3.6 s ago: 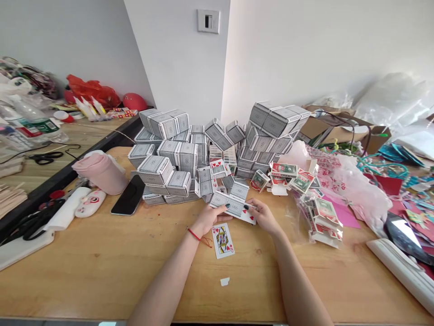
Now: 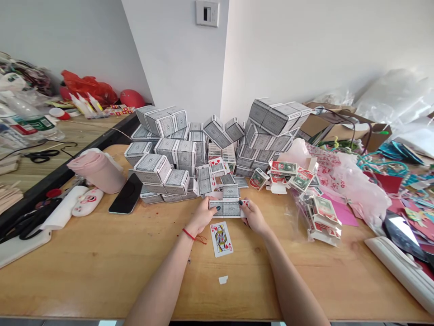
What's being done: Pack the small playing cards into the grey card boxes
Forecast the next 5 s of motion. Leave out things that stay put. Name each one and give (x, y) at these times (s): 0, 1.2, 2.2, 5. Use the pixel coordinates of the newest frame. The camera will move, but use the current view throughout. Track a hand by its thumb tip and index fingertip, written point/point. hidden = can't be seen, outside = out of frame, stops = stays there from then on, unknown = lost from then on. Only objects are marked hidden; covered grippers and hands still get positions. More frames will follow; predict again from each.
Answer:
grey folded playing-card box piece: (227, 205) (233, 218) stops

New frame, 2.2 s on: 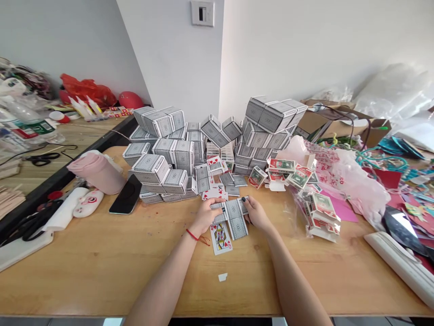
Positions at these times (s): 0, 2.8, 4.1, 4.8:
grey folded playing-card box piece: (233, 216) (231, 218) (232, 218) (237, 195)
left hand: (225, 211)/(225, 202) (225, 209)/(220, 205) (224, 209)/(219, 206) (230, 204)/(227, 192)
right hand: (242, 200)/(244, 206) (237, 206)/(241, 209) (236, 208)/(239, 210) (254, 198)/(255, 200)

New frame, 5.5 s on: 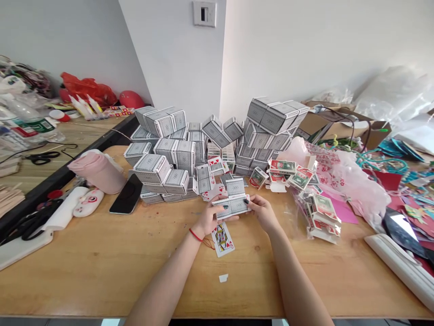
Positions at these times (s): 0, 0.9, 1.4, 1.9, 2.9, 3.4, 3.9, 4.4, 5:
grey folded playing-card box piece: (233, 203) (221, 214) (222, 215) (223, 213) (220, 216) (219, 217) (219, 217) (225, 212) (228, 213)
left hand: (227, 208)/(229, 198) (221, 218)/(238, 204) (220, 219)/(236, 203) (220, 219)/(238, 205) (223, 210)/(229, 197) (221, 212)/(229, 198) (222, 212)/(229, 201) (232, 208)/(232, 204) (233, 211)/(234, 204)
right hand: (247, 203)/(247, 204) (235, 206)/(237, 210) stops

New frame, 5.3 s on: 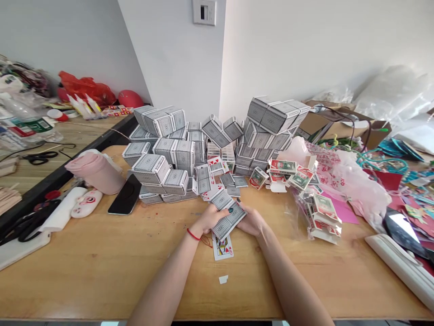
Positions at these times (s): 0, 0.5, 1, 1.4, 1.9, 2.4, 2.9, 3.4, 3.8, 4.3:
grey folded playing-card box piece: (227, 215) (226, 216) (225, 215) (224, 215) (229, 208) (245, 193) (233, 202) stops
queen of hearts card: (222, 244) (222, 244) (222, 244) (222, 244) (222, 244) (222, 244) (228, 230) (229, 224) (230, 221) hidden
left hand: (233, 212)/(234, 206) (232, 213)/(234, 204) (231, 206)/(231, 202) (232, 206)/(232, 200) (230, 204)/(235, 203) (231, 246)/(231, 214) (229, 231)/(222, 210) (227, 219)/(226, 205) (228, 229)/(227, 203) unknown
right hand: (237, 204)/(229, 204) (234, 206)/(229, 208) (237, 203)/(232, 207) (235, 205)/(231, 209) (240, 200)/(236, 206) (256, 192)/(252, 191) (245, 199)/(244, 197) (244, 199)/(244, 200) (245, 200)/(246, 200) (245, 200)/(247, 202)

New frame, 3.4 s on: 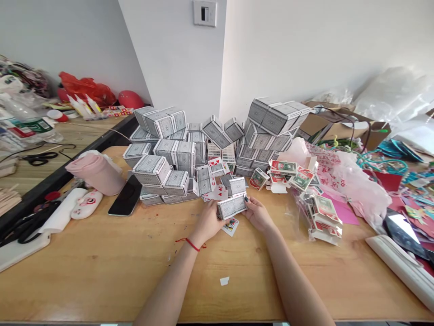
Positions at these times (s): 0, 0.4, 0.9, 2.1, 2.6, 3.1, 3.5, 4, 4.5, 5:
queen of hearts card: (230, 225) (231, 223) hidden (247, 216) (249, 226) (249, 226) (249, 226) (243, 227) (249, 238) (249, 238)
left hand: (227, 221)/(227, 206) (228, 230)/(227, 204) unknown
right hand: (245, 200)/(245, 201) (245, 201)/(246, 201) (246, 201)/(248, 203) (255, 196)/(251, 195) (243, 203)/(239, 200) (242, 206)/(238, 207) (242, 207)/(240, 212) (238, 207)/(235, 210) (240, 207)/(239, 201) (235, 223)/(234, 203)

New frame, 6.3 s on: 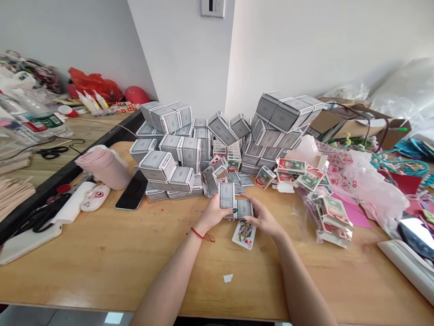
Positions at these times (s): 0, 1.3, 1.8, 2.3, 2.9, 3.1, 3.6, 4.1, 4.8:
grey folded playing-card box piece: (233, 202) (227, 197) (227, 197) (227, 197) (223, 196) (222, 196) (225, 199) (227, 202) (229, 202)
queen of hearts card: (245, 233) (261, 195) (262, 195) (262, 194) (257, 202) (256, 202) (255, 209) stops
left hand: (237, 209)/(232, 193) (230, 204)/(224, 191) (229, 204)/(224, 191) (229, 204)/(224, 190) (226, 203)/(221, 187) (225, 202)/(219, 187) (227, 206)/(222, 189) (227, 209)/(224, 190) (229, 210)/(226, 192)
right hand: (245, 218)/(241, 196) (267, 201)/(270, 190) (268, 201)/(271, 191) (268, 200)/(271, 190) (265, 207)/(265, 192) (263, 207)/(261, 190) (254, 207)/(251, 200) (252, 208)/(249, 203) (250, 207)/(248, 203)

